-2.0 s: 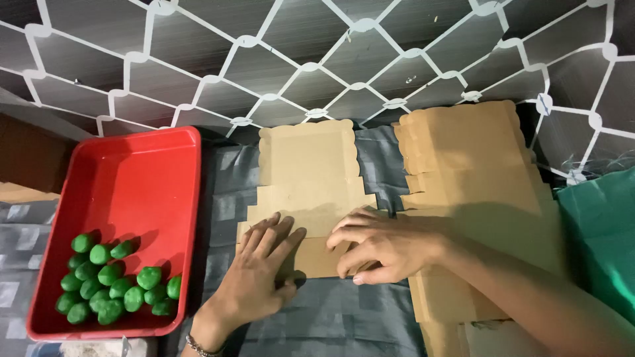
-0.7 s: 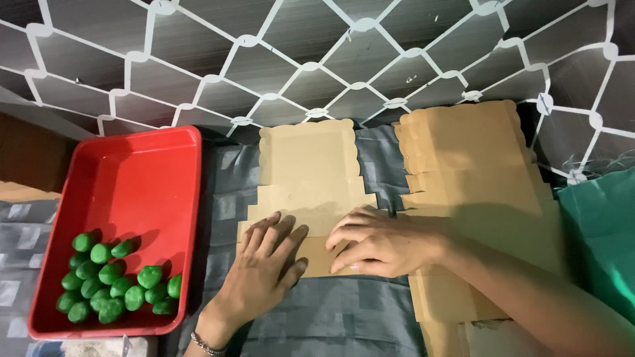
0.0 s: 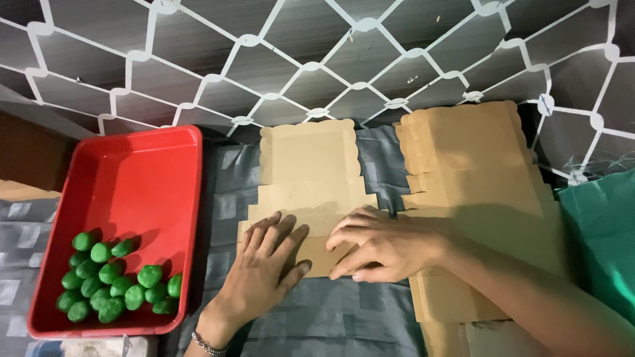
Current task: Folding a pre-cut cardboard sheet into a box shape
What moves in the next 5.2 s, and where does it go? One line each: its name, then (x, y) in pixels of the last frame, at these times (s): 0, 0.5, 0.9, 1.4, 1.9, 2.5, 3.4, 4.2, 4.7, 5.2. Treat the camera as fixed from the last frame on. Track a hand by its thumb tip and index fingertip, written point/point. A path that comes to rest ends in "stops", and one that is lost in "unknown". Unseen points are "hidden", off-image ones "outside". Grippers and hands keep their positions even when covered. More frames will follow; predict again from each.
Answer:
left hand: (308, 265)/(305, 231) (313, 273)/(305, 231) (306, 261)/(305, 232) (313, 271)/(305, 231) (311, 268)/(306, 231) (294, 268)/(307, 233) (282, 278)/(302, 232) (317, 276)/(305, 229) (293, 265)/(303, 234) (296, 275)/(303, 234)
right hand: (350, 275)/(334, 279) (350, 273)/(348, 278) (353, 282)/(343, 280) (353, 282)/(341, 279) (351, 283)/(338, 279) (354, 256)/(341, 264) (365, 258)/(341, 266) (361, 257)/(335, 267) (347, 269)/(333, 264) (348, 268)/(349, 277)

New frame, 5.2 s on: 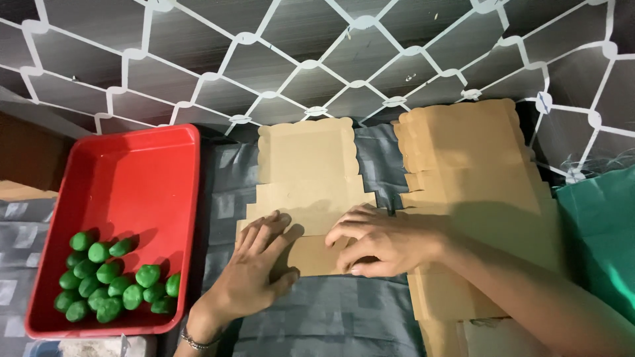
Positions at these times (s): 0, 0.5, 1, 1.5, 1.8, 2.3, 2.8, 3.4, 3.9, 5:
left hand: (295, 273)/(302, 233) (328, 272)/(300, 232) (280, 265)/(298, 228) (333, 275)/(296, 213) (304, 273)/(300, 213) (323, 270)/(304, 216) (309, 263)/(298, 218) (285, 266)/(299, 217) (289, 277)/(306, 227) (329, 270)/(303, 212)
right hand: (348, 267)/(348, 275) (349, 273)/(341, 277) (355, 260)/(360, 269) (346, 272)/(342, 261) (352, 266)/(339, 276) (349, 276)/(336, 277) (350, 273)/(343, 276) (349, 272)/(342, 279) (348, 273)/(333, 278) (350, 267)/(330, 256)

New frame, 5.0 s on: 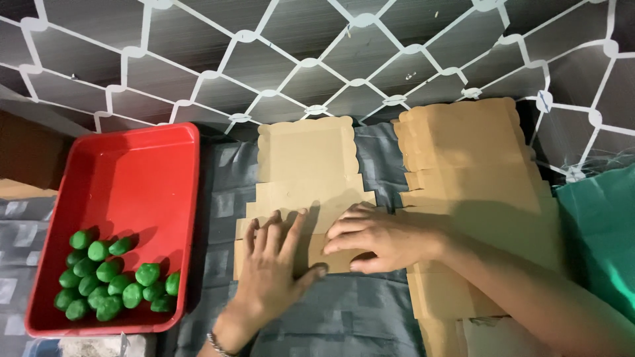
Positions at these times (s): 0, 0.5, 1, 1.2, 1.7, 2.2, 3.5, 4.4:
left hand: (328, 269)/(303, 211) (298, 269)/(297, 215) (292, 265)/(302, 219) (301, 265)/(304, 223) (310, 270)/(301, 216) (280, 269)/(293, 215) (301, 270)/(313, 238) (302, 269)/(307, 231)
right hand: (349, 265)/(329, 255) (346, 278)/(331, 273) (349, 273)/(335, 275) (352, 275)/(364, 277) (352, 277)/(364, 275) (351, 279)/(353, 270) (349, 268)/(342, 278) (349, 267)/(338, 277)

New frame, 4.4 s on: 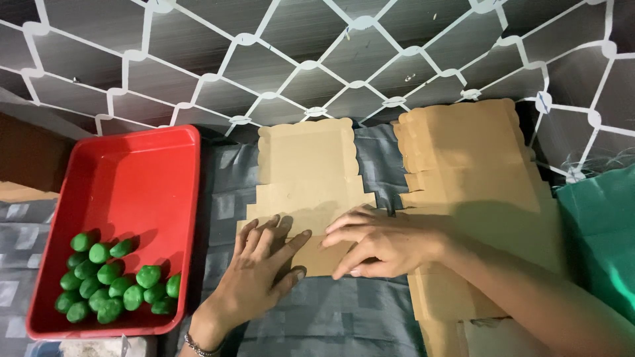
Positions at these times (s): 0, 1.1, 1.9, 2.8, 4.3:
left hand: (302, 271)/(307, 233) (304, 271)/(302, 227) (284, 276)/(302, 227) (307, 271)/(302, 228) (306, 271)/(302, 228)
right hand: (349, 269)/(338, 279) (357, 260)/(324, 262) (348, 268)/(327, 259) (351, 277)/(338, 275) (352, 274)/(355, 274)

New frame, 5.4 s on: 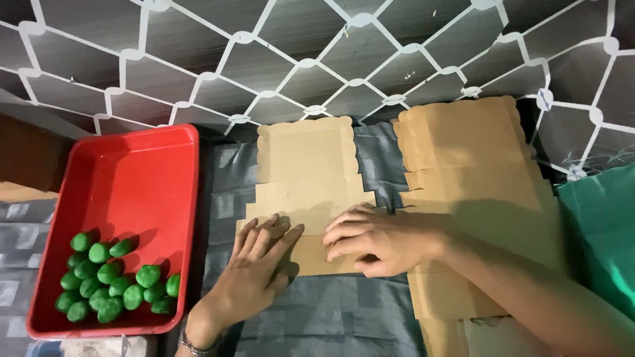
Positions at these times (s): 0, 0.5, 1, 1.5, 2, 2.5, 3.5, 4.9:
left hand: (285, 271)/(300, 227) (299, 268)/(300, 228) (302, 267)/(299, 227) (290, 267)/(299, 228) (301, 270)/(301, 228) (304, 270)/(300, 227) stops
right hand: (355, 259)/(332, 262) (356, 256)/(339, 267) (350, 276)/(360, 270) (349, 273)/(353, 266) (351, 271)/(342, 267) (350, 271)/(334, 269) (350, 273)/(356, 270) (352, 273)/(341, 275)

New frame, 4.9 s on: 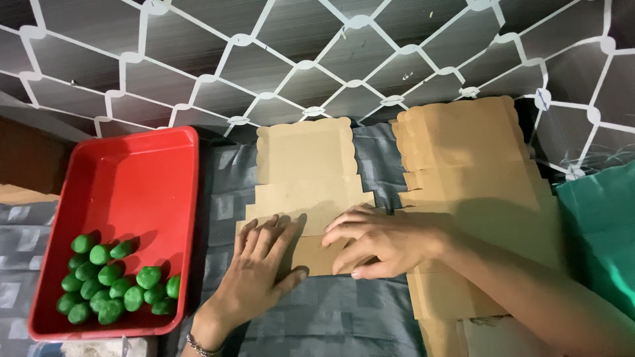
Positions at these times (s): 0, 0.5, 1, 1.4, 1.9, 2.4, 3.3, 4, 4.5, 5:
left hand: (308, 271)/(300, 221) (307, 273)/(300, 222) (292, 273)/(301, 225) (303, 268)/(300, 224) (302, 268)/(300, 226) (300, 268)/(302, 229) (302, 267)/(302, 229) (304, 268)/(300, 227) (304, 269)/(299, 228) (270, 274)/(298, 227)
right hand: (351, 273)/(340, 275) (352, 271)/(352, 274) (350, 276)/(336, 278) (353, 279)/(348, 281) (354, 277)/(339, 275) (354, 278)/(361, 272) (352, 276)/(361, 272) (352, 275)/(339, 271) (353, 275)/(352, 275) (362, 260)/(346, 267)

